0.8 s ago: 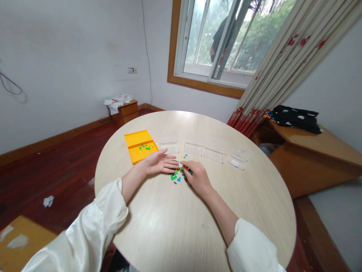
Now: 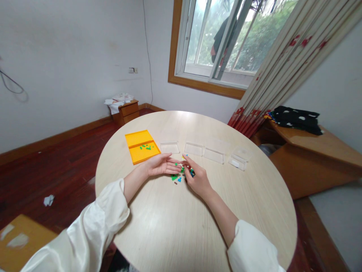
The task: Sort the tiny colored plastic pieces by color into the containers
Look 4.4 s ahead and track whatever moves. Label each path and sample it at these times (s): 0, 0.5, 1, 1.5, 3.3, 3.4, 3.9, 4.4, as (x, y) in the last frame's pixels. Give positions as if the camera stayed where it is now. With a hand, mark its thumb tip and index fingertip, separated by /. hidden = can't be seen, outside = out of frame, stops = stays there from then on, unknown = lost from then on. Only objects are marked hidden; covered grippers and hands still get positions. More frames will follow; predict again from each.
tiny green plastic piece: (176, 165) (149, 147) hidden hidden hidden hidden hidden hidden
tiny green plastic piece: hidden hidden hidden hidden hidden (178, 175) (182, 165) (167, 157)
left hand: (171, 155)/(180, 161) (146, 141)/(151, 139) unknown
right hand: (185, 168)/(181, 154) (187, 167)/(183, 155) (188, 170)/(182, 171) (183, 170)/(182, 173) (179, 174)/(177, 175) (178, 175)/(177, 176) (183, 166)/(181, 169) (187, 165)/(181, 160)

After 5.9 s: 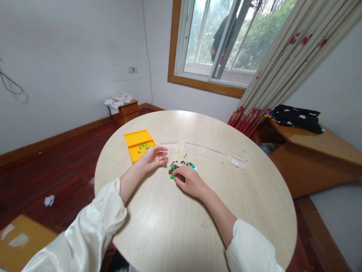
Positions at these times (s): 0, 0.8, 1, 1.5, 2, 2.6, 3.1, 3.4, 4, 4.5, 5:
tiny green plastic piece: (172, 177) (153, 150) (144, 146) hidden hidden hidden hidden hidden hidden hidden hidden
tiny green plastic piece: hidden hidden hidden hidden hidden (182, 169) (184, 165) (178, 169) (147, 148) hidden hidden
left hand: (162, 149)/(165, 149) (151, 142)/(151, 141) (137, 139)/(141, 139) (160, 149)/(158, 147) (162, 151)/(160, 148) (166, 151)/(172, 153) (169, 152)/(177, 157) (172, 156)/(179, 159) (142, 140)/(146, 138) (142, 138)/(146, 139) (171, 157)/(177, 161)
right hand: (177, 177)/(172, 177) (181, 168)/(176, 166) (179, 173)/(174, 174) (177, 175)/(174, 175) (177, 175)/(176, 175) (182, 170)/(181, 172) (185, 166)/(183, 167) (183, 165)/(180, 163) (184, 169)/(178, 170) (180, 173)/(178, 174) (181, 168)/(178, 166)

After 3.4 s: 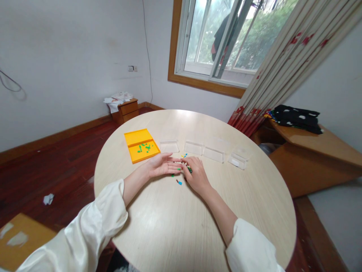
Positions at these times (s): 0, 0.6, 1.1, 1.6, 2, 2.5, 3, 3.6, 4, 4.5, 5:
tiny green plastic piece: (178, 168) (147, 147) hidden hidden hidden hidden hidden hidden hidden hidden hidden
tiny green plastic piece: hidden hidden hidden (180, 164) (175, 165) (151, 143) hidden hidden hidden hidden hidden
tiny green plastic piece: hidden hidden hidden hidden hidden hidden hidden hidden hidden (191, 169) (178, 166)
left hand: (172, 155)/(179, 158) (142, 139)/(146, 137) (142, 137)/(146, 138) (171, 157)/(177, 160) (173, 160)/(179, 161) (148, 142)/(151, 138) (160, 146)/(162, 145) (169, 151)/(176, 155) (144, 140)/(143, 139) (155, 145)/(156, 143) (174, 156)/(182, 162)
right hand: (183, 165)/(180, 162) (184, 169)/(178, 169) (180, 172)/(178, 173) (181, 167)/(178, 165) (181, 166)/(178, 162) (181, 171)/(176, 172) (180, 169)/(176, 169) (189, 163)/(184, 162) (197, 168)/(193, 169) (193, 169)/(191, 172) (187, 164)/(183, 163)

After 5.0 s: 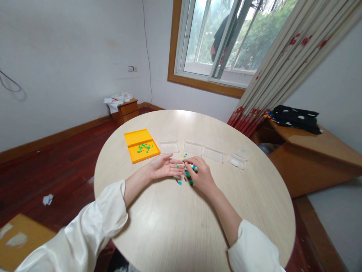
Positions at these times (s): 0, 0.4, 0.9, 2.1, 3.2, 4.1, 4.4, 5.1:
tiny green plastic piece: (178, 166) (150, 149) hidden hidden hidden hidden hidden hidden
left hand: (174, 156)/(181, 162) (148, 141)/(147, 142) (139, 138)/(138, 138) (174, 158)/(181, 164) (161, 150)/(161, 147) (173, 155)/(179, 161) (167, 151)/(167, 152) (142, 139)/(145, 140)
right hand: (186, 164)/(183, 163) (191, 168)/(188, 169) (191, 169)/(186, 169) (183, 165)/(179, 166) (185, 167)/(183, 167) (180, 165)/(177, 164) (184, 163)/(180, 161) (178, 167)/(175, 165)

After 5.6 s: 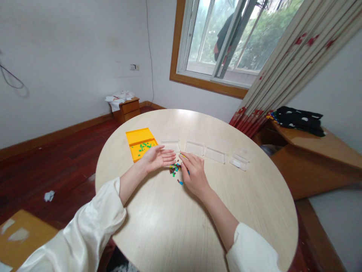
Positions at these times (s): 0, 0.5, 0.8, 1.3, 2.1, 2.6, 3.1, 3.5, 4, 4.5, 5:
tiny green plastic piece: (180, 156) (165, 155) hidden hidden hidden hidden hidden hidden hidden hidden hidden
tiny green plastic piece: hidden hidden hidden hidden hidden (181, 162) (167, 155) hidden hidden hidden hidden
tiny green plastic piece: hidden hidden hidden hidden hidden hidden hidden hidden hidden (179, 161) (167, 158)
left hand: (165, 148)/(172, 150) (162, 147)/(167, 144) (142, 137)/(146, 136) (146, 136)/(150, 137) (163, 147)/(165, 147) (166, 148)/(172, 151) (163, 148)/(168, 145) (143, 138)/(145, 136) (148, 140)/(149, 139) (159, 146)/(159, 145) (167, 151)/(171, 149)
right hand: (182, 164)/(176, 157) (181, 165)/(175, 159) (177, 170)/(170, 167) (178, 170)/(174, 171) (180, 170)/(178, 171) (182, 163)/(179, 164) (183, 164)/(177, 161) (176, 170)/(172, 168) (176, 170)/(171, 168) (181, 165)/(175, 161) (180, 166)/(173, 162)

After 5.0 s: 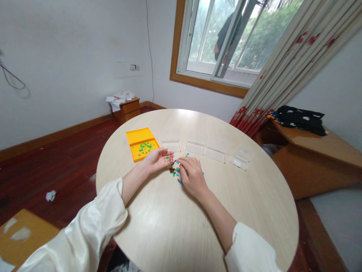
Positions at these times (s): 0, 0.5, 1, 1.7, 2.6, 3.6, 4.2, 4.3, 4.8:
tiny green plastic piece: hidden hidden hidden hidden hidden (174, 177) (175, 166) (170, 165) (148, 145)
left hand: (167, 151)/(172, 149) (144, 138)/(144, 137) (161, 147)/(162, 145) (163, 148)/(164, 146) (165, 148)/(168, 149) (146, 139)/(147, 138) (174, 155)/(178, 162) (173, 154)/(176, 160) (148, 141)/(147, 139)
right hand: (181, 166)/(173, 162) (177, 171)/(175, 172) (178, 170)/(176, 173) (179, 170)/(177, 174) (182, 166)/(179, 168) (175, 176)/(175, 176) (178, 165)/(175, 163) (178, 164)/(176, 163) (175, 173)/(173, 174)

